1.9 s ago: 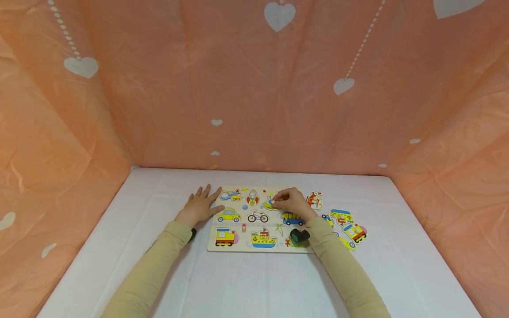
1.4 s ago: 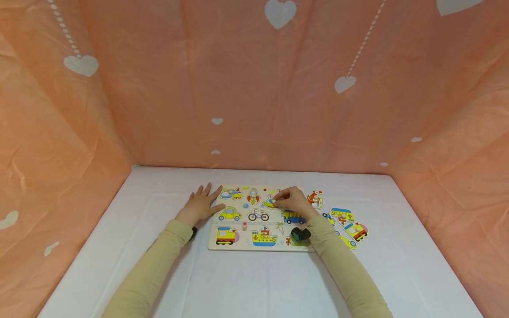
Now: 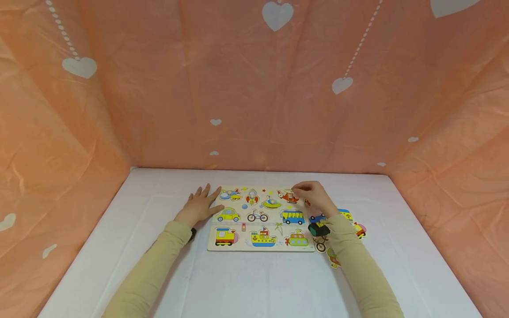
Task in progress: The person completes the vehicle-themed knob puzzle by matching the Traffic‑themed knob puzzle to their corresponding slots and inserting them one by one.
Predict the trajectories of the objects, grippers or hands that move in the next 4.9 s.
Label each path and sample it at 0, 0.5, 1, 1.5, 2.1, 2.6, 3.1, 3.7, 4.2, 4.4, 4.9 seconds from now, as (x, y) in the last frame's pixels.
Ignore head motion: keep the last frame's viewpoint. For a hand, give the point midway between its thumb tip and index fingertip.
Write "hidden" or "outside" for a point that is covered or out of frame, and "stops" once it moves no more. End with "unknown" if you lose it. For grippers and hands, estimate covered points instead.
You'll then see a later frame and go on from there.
red helicopter puzzle piece: hidden (314, 201) (313, 199) (313, 199) (312, 199) (311, 198) (312, 199) (312, 195) (311, 196) (309, 196) (293, 197)
right hand: (290, 189) (304, 190) (310, 194) (313, 198) (311, 198) (309, 197) (309, 197) (311, 193) (309, 194) (305, 194) (291, 194)

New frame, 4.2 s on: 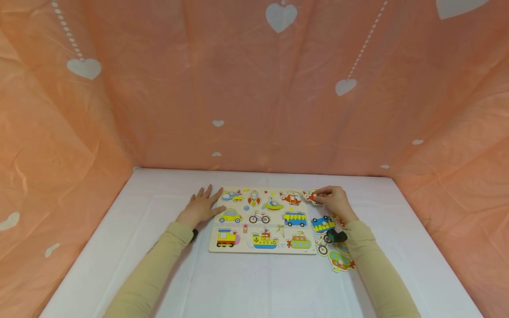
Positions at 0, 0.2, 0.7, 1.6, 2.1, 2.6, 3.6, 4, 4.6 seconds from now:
red helicopter puzzle piece: (313, 198) (311, 198) (295, 198) (290, 198) stops
right hand: (311, 196) (307, 196) (294, 196) (287, 196) (287, 196) (287, 196) (287, 197) (291, 196) (305, 196)

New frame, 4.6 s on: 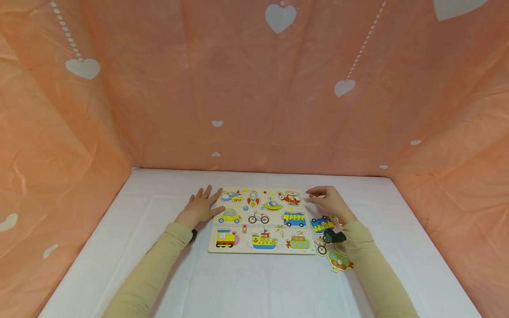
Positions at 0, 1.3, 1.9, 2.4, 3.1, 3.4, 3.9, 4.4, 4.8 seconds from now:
right hand: (304, 196) (339, 216) (343, 235) (343, 244) stops

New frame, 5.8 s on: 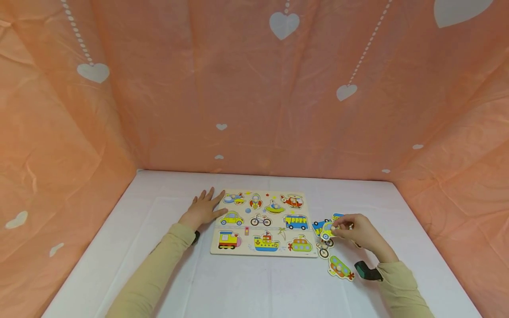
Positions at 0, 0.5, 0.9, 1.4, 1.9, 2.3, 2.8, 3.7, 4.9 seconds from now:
yellow car puzzle piece: (329, 231) (309, 221) (287, 215) (261, 213) (241, 215) (235, 216) (232, 217) stops
right hand: (330, 232) (309, 221) (287, 214) (262, 211) (243, 212) (236, 214) (231, 215) stops

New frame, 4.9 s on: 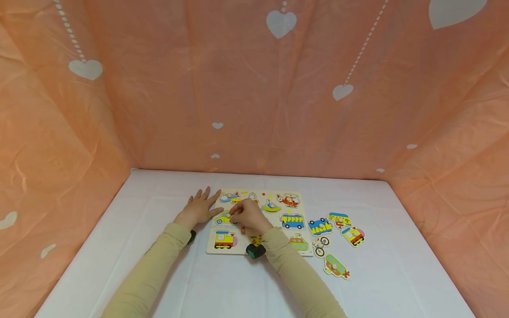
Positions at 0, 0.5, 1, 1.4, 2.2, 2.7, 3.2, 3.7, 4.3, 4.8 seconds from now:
right hand: (226, 219) (228, 217) (240, 211) (256, 210) (291, 215) (307, 224) (317, 235) (319, 243) (317, 245) (316, 248)

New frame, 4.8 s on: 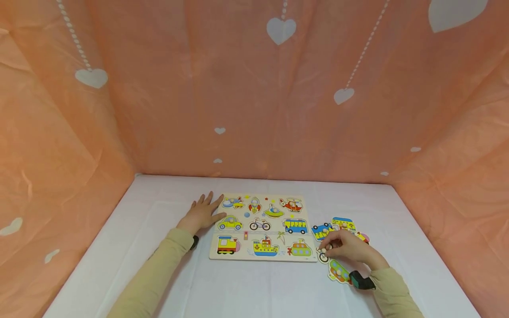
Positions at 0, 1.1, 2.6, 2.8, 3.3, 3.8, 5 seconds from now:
bicycle puzzle piece: (324, 252) (307, 232) (264, 224) (263, 224) stops
right hand: (320, 253) (302, 233) (260, 224) (258, 224) (255, 224) stops

